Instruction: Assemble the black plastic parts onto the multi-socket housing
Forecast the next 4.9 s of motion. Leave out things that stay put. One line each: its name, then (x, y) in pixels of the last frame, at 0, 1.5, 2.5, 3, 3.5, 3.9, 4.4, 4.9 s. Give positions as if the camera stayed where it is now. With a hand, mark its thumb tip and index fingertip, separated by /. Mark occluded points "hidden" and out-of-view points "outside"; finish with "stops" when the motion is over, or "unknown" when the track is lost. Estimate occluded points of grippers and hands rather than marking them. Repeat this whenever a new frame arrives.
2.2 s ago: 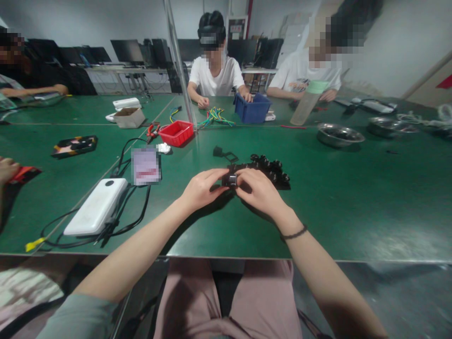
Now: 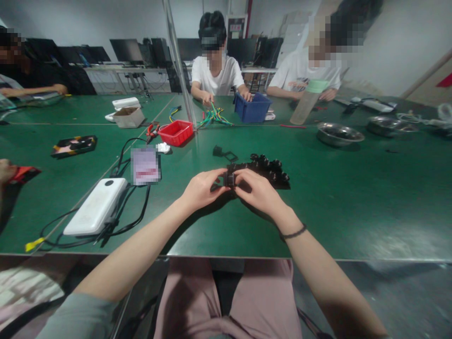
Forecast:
right hand: (237, 187)/(237, 188) (234, 188)/(233, 188) (234, 188)/(231, 187) (234, 188)/(231, 187) (233, 188)/(229, 186) stops

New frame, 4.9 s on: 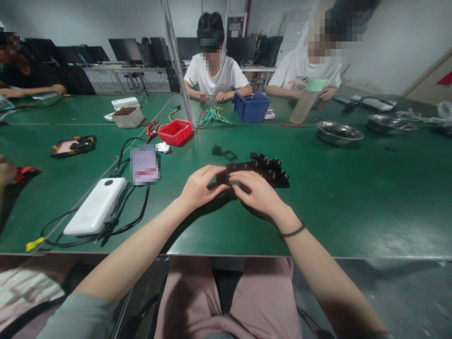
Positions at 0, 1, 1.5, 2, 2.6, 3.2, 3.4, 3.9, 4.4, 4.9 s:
right hand: (234, 187)/(226, 184) (232, 186)/(234, 188) (234, 184)/(235, 187) (235, 182)/(236, 187) (242, 175)/(243, 180) (260, 161)/(259, 166) (264, 155)/(261, 156) (270, 147)/(263, 144) (262, 153)/(261, 161) (263, 152)/(263, 162)

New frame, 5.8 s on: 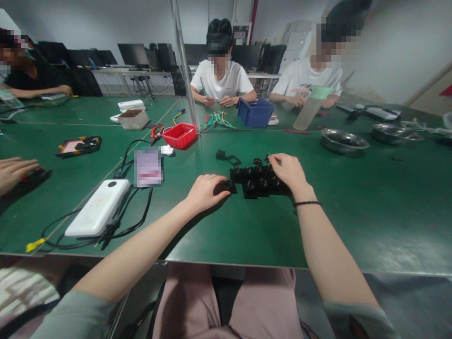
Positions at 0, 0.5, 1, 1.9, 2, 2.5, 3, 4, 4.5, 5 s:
small black plastic socket insert: (270, 158) (269, 156) (267, 157) (265, 158) (266, 158) (266, 160) (264, 162) (261, 163) stops
left hand: (229, 193)/(226, 181) (229, 192)/(226, 180) (228, 190)/(226, 180) (228, 188)/(226, 180) (228, 187)/(226, 180) (227, 185)/(225, 181) (226, 184)/(225, 181) (227, 183)/(225, 182) (226, 184)/(225, 182) (223, 181)/(224, 180)
right hand: (270, 157)/(266, 160) (269, 159)/(263, 157) (267, 161)/(261, 158) (266, 162)/(261, 159) (266, 162)/(261, 159) (265, 163)/(262, 161) (264, 165)/(260, 163) (264, 165)/(260, 163) (262, 166)/(257, 165) (260, 168)/(254, 167)

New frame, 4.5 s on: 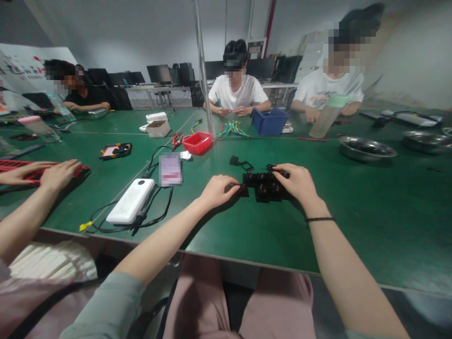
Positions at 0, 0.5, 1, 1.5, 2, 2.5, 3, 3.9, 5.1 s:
small black plastic socket insert: (273, 169) (272, 170) (264, 172) (257, 175) (256, 176) stops
right hand: (274, 172)/(270, 171) (272, 173)/(267, 173) (265, 176)/(260, 176) (261, 180)/(254, 177) (260, 180)/(256, 179) stops

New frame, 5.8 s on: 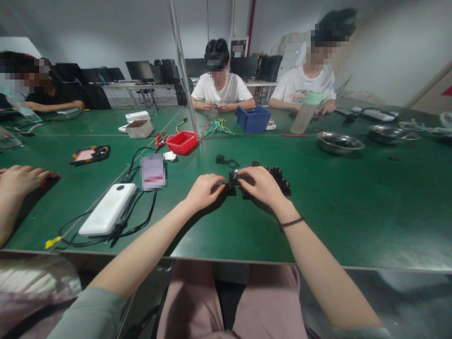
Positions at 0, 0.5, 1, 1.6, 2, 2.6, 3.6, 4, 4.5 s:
black plastic socket housing with cap: (227, 188) (223, 188) (222, 188) (223, 187) (223, 187) (223, 188) (222, 184) stops
small black plastic socket insert: (236, 175) (233, 177) (233, 180) (234, 179) (234, 179) (233, 180) (230, 182) stops
left hand: (224, 185)/(225, 182) (226, 190)/(230, 175) (226, 195)/(232, 176) (226, 194)/(231, 177) (226, 193)/(231, 176) (225, 193)/(230, 174) (228, 190)/(229, 178) (227, 187)/(226, 179) (226, 187)/(225, 179)
right hand: (240, 179)/(237, 178) (238, 183)/(232, 176) (235, 184)/(230, 178) (235, 184)/(228, 174) (236, 184)/(229, 173) (236, 185)/(229, 175) (232, 189)/(226, 179) stops

